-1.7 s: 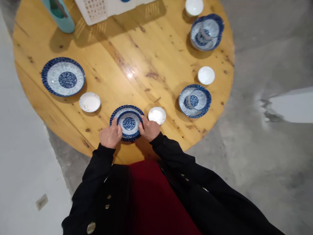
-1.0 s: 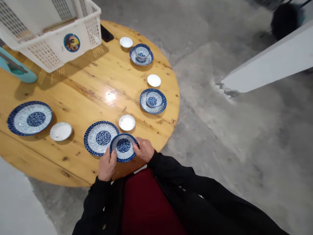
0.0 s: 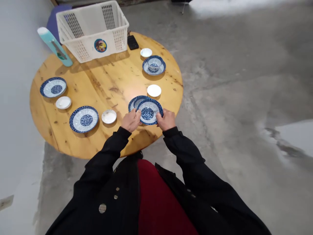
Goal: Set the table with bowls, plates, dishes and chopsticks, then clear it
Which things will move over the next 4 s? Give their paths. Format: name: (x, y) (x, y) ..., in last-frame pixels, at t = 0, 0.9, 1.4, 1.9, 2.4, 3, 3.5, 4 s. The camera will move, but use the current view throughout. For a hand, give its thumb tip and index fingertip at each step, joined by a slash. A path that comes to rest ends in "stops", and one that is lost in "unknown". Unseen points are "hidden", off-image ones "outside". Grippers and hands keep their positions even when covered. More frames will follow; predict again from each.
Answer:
blue-and-white patterned bowl: (149, 112) (142, 106) (141, 105) (149, 107) (206, 110) (220, 86) (184, 56) (156, 52)
left hand: (140, 111)/(140, 117) (134, 107)/(132, 104) (139, 103)/(137, 105) (143, 105)/(142, 102) (202, 108)/(198, 105) (217, 82)/(210, 87) (177, 59)/(174, 64) (153, 55)/(152, 60)
right hand: (158, 113)/(157, 117) (149, 104)/(150, 99) (144, 104)/(146, 104) (155, 106)/(151, 106) (213, 108)/(207, 110) (225, 84)/(218, 87) (189, 51)/(188, 54) (160, 47)/(161, 51)

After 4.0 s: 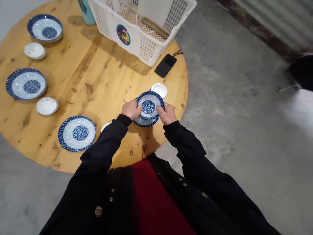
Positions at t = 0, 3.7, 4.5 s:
blue-and-white patterned bowl: (149, 106) (241, 3) (129, 4)
left hand: (139, 106)/(138, 108) outside (131, 1)/(127, 9)
right hand: (158, 107)/(158, 110) (251, 1)/(242, 6) (136, 5)/(133, 1)

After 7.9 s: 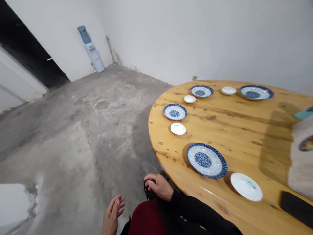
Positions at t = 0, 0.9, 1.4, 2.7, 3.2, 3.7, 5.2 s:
blue-and-white patterned plate: (256, 93) (256, 93) (256, 93) (256, 93) (256, 93) (256, 93) (198, 94)
left hand: (120, 198)/(121, 196) (115, 110)/(117, 114) (122, 88)/(123, 93) (176, 62)/(176, 68) (200, 60)/(198, 64) (253, 66)/(247, 68) (217, 73)/(216, 71)
right hand: (149, 183)/(143, 182) (124, 120)/(122, 119) (131, 93)/(130, 93) (171, 74)/(171, 75) (189, 69)/(188, 72) (195, 70)/(191, 76) (199, 80)/(196, 82)

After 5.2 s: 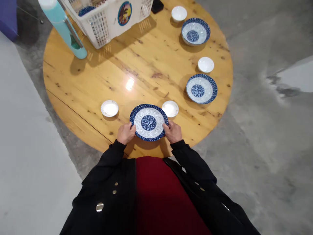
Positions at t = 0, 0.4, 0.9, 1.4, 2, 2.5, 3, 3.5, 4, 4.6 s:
blue-and-white patterned plate: (149, 123) (146, 122) (142, 119) (149, 130) (178, 149) (223, 155) (234, 122) (208, 93) (192, 92) (188, 95)
left hand: (134, 126)/(133, 132) (133, 123)/(130, 130) (133, 117)/(129, 122) (138, 127)/(139, 125) (180, 149)/(178, 145) (238, 157)/(232, 154) (239, 115)/(235, 118) (218, 89)/(219, 95) (203, 90)/(200, 92) (200, 90)/(191, 91)
right hand: (164, 124)/(164, 127) (160, 123)/(163, 117) (158, 119)/(159, 118) (164, 136)/(164, 133) (210, 161)/(206, 160) (269, 170)/(262, 169) (272, 119)/(269, 122) (245, 80)/(242, 84) (226, 73)/(221, 76) (217, 74)/(208, 72)

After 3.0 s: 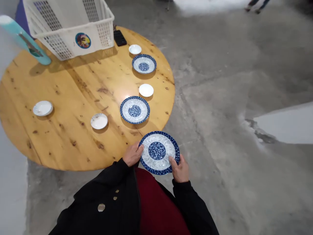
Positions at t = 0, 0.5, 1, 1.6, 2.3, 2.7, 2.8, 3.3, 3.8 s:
blue-and-white patterned plate: (158, 152) (145, 114) (137, 108) (134, 108) (133, 110) (135, 112) (139, 113) (168, 113) (214, 94)
left hand: (143, 144)/(145, 147) (130, 116)/(131, 121) (125, 114)/(125, 115) (124, 113)/(119, 113) (123, 111)/(121, 114) (126, 109)/(125, 111) (130, 111)/(129, 112) (159, 107)/(157, 109) (204, 91)/(200, 95)
right hand: (171, 156)/(173, 159) (158, 113)/(159, 116) (149, 104)/(148, 106) (146, 103)/(142, 100) (142, 104)/(142, 104) (145, 107)/(145, 108) unknown

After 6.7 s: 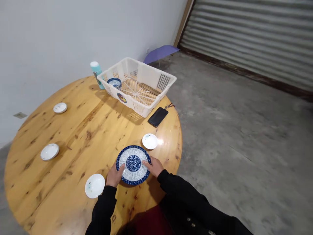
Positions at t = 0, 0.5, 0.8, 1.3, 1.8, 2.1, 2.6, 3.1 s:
blue-and-white patterned plate: (134, 164) (137, 176) (147, 201) (186, 212) (273, 204) (254, 177) (224, 104) (158, 69)
left hand: (123, 164)/(122, 163) (128, 176)/(127, 168) unknown

